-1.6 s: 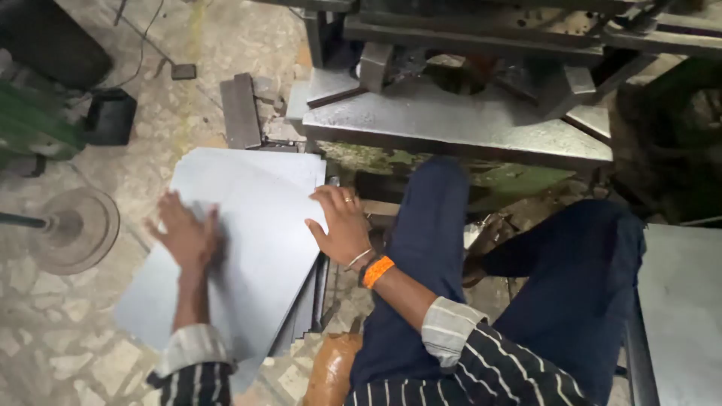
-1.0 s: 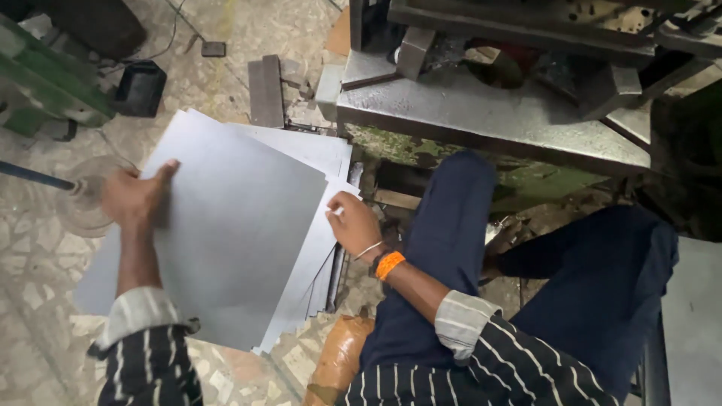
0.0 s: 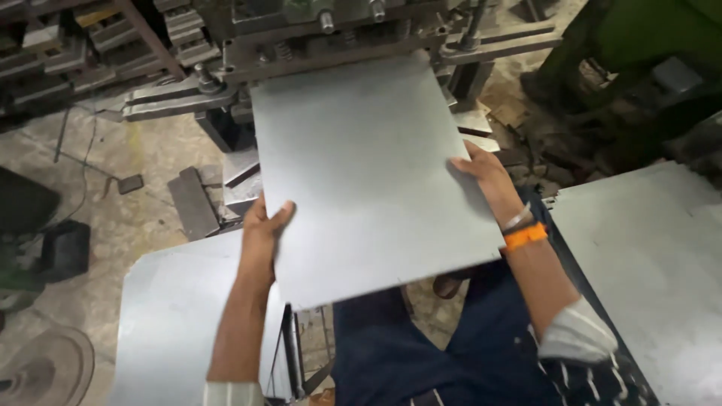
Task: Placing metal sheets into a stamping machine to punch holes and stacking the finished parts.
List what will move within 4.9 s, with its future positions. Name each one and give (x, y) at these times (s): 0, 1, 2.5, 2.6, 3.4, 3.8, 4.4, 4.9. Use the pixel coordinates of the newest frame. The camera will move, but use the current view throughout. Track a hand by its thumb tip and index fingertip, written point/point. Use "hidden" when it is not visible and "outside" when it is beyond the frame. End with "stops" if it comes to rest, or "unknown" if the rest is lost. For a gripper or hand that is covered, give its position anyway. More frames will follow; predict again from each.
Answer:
grey metal sheet: (367, 180) (360, 139) (361, 260) (358, 262) (351, 257) stops
grey metal sheet: (186, 333) (186, 333) (186, 333) (186, 333) (156, 376) (147, 312) (361, 188) (364, 135)
left hand: (288, 207)/(275, 188) (284, 141)/(276, 135) (294, 284)/(285, 261) (294, 280)/(285, 260) (99, 343)/(71, 388) (65, 283)/(76, 313) (306, 206)/(283, 178) (294, 143)/(284, 131)
right hand: (443, 163)/(444, 140) (425, 104)/(430, 95) (434, 242)/(429, 226) (427, 236)/(426, 223) (217, 324)/(208, 303) (253, 287)/(254, 264) (462, 167)/(460, 150) (442, 107)/(441, 94)

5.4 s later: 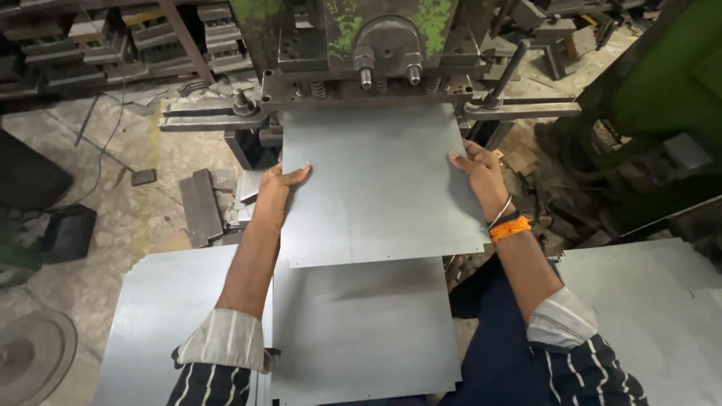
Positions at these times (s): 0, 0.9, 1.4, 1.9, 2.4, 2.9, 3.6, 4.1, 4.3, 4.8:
grey metal sheet: (378, 175) (374, 245) (362, 301) stops
grey metal sheet: (175, 327) (175, 327) (175, 327) (188, 345) (230, 272) (385, 215) (376, 171) (370, 172) stops
left hand: (308, 169)/(300, 162) (307, 261)/(287, 234) (253, 262)/(230, 244) (113, 314)/(89, 350) (138, 240)/(145, 252) (313, 229)/(299, 199) (319, 169)/(305, 160) (310, 163)/(301, 160) (310, 164)/(300, 159) (313, 171)/(297, 157)
right hand: (450, 155)/(450, 144) (455, 250)/(460, 221) (364, 256)/(353, 250) (224, 305)/(224, 287) (312, 254)/(310, 245) (458, 202)/(460, 182) (438, 147)/(441, 136) (431, 147)/(433, 136) (433, 147)/(435, 136) (434, 152)/(438, 129)

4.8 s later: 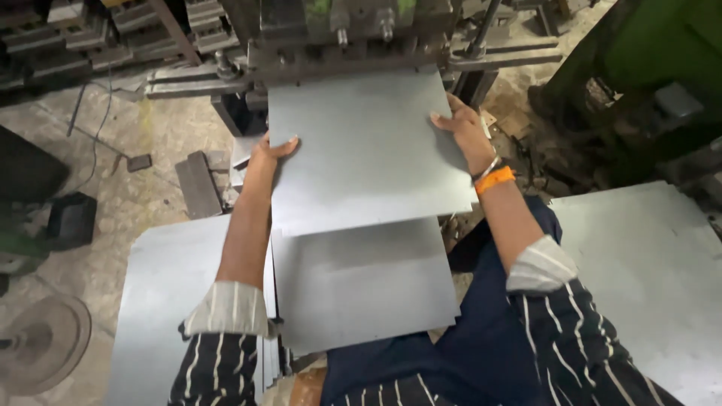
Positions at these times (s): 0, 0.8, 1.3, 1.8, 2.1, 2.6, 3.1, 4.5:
grey metal sheet: (367, 147) (352, 254) stops
grey metal sheet: (186, 304) (186, 304) (187, 339) (182, 349) (158, 344) (123, 335) (200, 277) (369, 155)
left hand: (307, 144)/(290, 131) (243, 257)/(226, 240) (154, 308)/(123, 332) (122, 325)/(117, 339) (132, 282)/(86, 291) (86, 260)/(70, 286) (92, 222)/(106, 241) (297, 151)/(288, 140)
right hand: (428, 118)/(432, 95) (350, 247)/(339, 222) (218, 307)/(213, 271) (211, 312)/(197, 287) (213, 310)/(200, 289) (209, 311)/(193, 296) (284, 258)/(291, 231) (435, 116)/(436, 103)

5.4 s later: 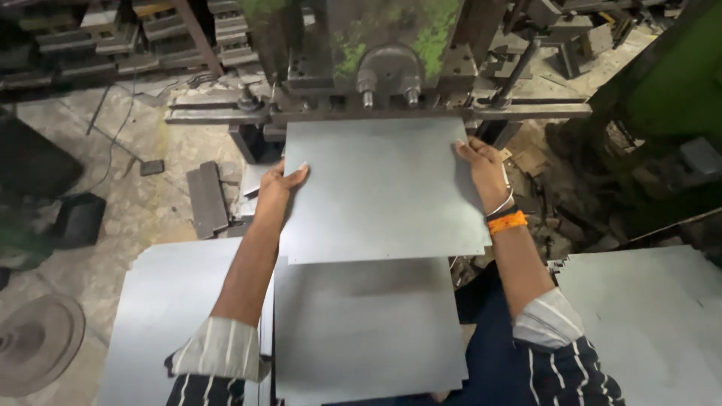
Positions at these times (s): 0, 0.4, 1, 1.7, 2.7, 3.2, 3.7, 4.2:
grey metal sheet: (381, 180) (386, 261) stops
grey metal sheet: (180, 321) (180, 321) (180, 321) (180, 321) (150, 323) (115, 335) (257, 268) (386, 192)
left hand: (308, 168)/(302, 160) (305, 286)/(295, 261) (211, 280)/(189, 270) (135, 274)/(91, 273) (169, 249)/(126, 244) (36, 282)/(13, 299) (133, 227)/(140, 232) (290, 199)/(292, 192)
right hand: (454, 143)/(455, 151) (459, 252)/(460, 234) (272, 280)/(270, 263) (210, 314)/(202, 302) (203, 324)/(195, 316) (214, 321)/(201, 302) (329, 261)/(340, 234) (449, 189)/(457, 170)

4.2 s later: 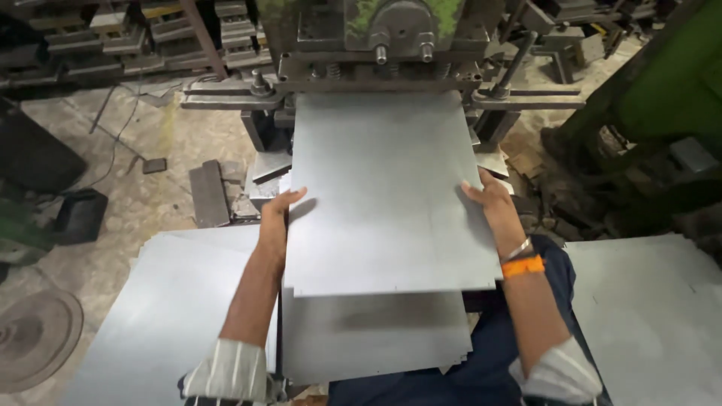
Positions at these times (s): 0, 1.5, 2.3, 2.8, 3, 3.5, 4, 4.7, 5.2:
grey metal sheet: (389, 189) (384, 164) (382, 307) stops
grey metal sheet: (180, 316) (180, 316) (180, 316) (139, 345) (96, 331) (320, 255) (391, 181) (384, 172) (388, 172)
left hand: (293, 196)/(294, 191) (313, 157)/(303, 145) (218, 266)/(191, 254) (71, 312)/(60, 338) (20, 302)/(5, 322) (210, 247)/(215, 234) (319, 177)/(313, 166) (313, 158)/(304, 146) (316, 157)/(304, 146)
right hand: (453, 185)/(460, 167) (453, 142)/(464, 121) (296, 266)/(287, 246) (203, 337)/(194, 316) (221, 292)/(218, 265) (402, 252)/(414, 230) (457, 153)/(460, 140) (457, 145)/(459, 138) (455, 142)/(461, 128)

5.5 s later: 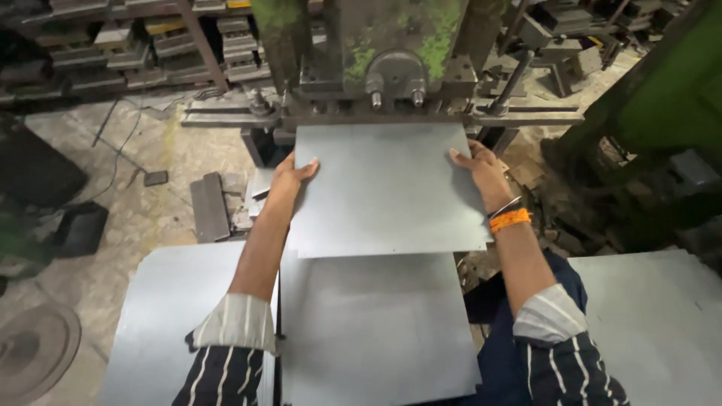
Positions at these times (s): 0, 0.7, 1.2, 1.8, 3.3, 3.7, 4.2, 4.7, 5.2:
grey metal sheet: (386, 183) (367, 298) (367, 298) (367, 298) (367, 298) (367, 298) (367, 298) hidden hidden
grey metal sheet: (186, 327) (186, 327) (141, 370) (161, 309) (390, 173) (387, 176) (383, 187) (362, 287) (359, 286)
left hand: (325, 170)/(304, 162) (252, 286)/(231, 267) (90, 339)/(54, 377) (63, 289)/(65, 305) (324, 165)/(317, 160) (318, 164)/(311, 159) (313, 178)/(304, 167) (300, 304)/(270, 281) (195, 279)/(164, 273)
right hand: (452, 165)/(461, 142) (415, 263)/(418, 237) (194, 347)/(190, 325) (256, 310)/(259, 291) (460, 154)/(460, 144) (463, 154)/(461, 146) (458, 168)/(463, 151) (431, 276)/(439, 255) (222, 302)/(216, 285)

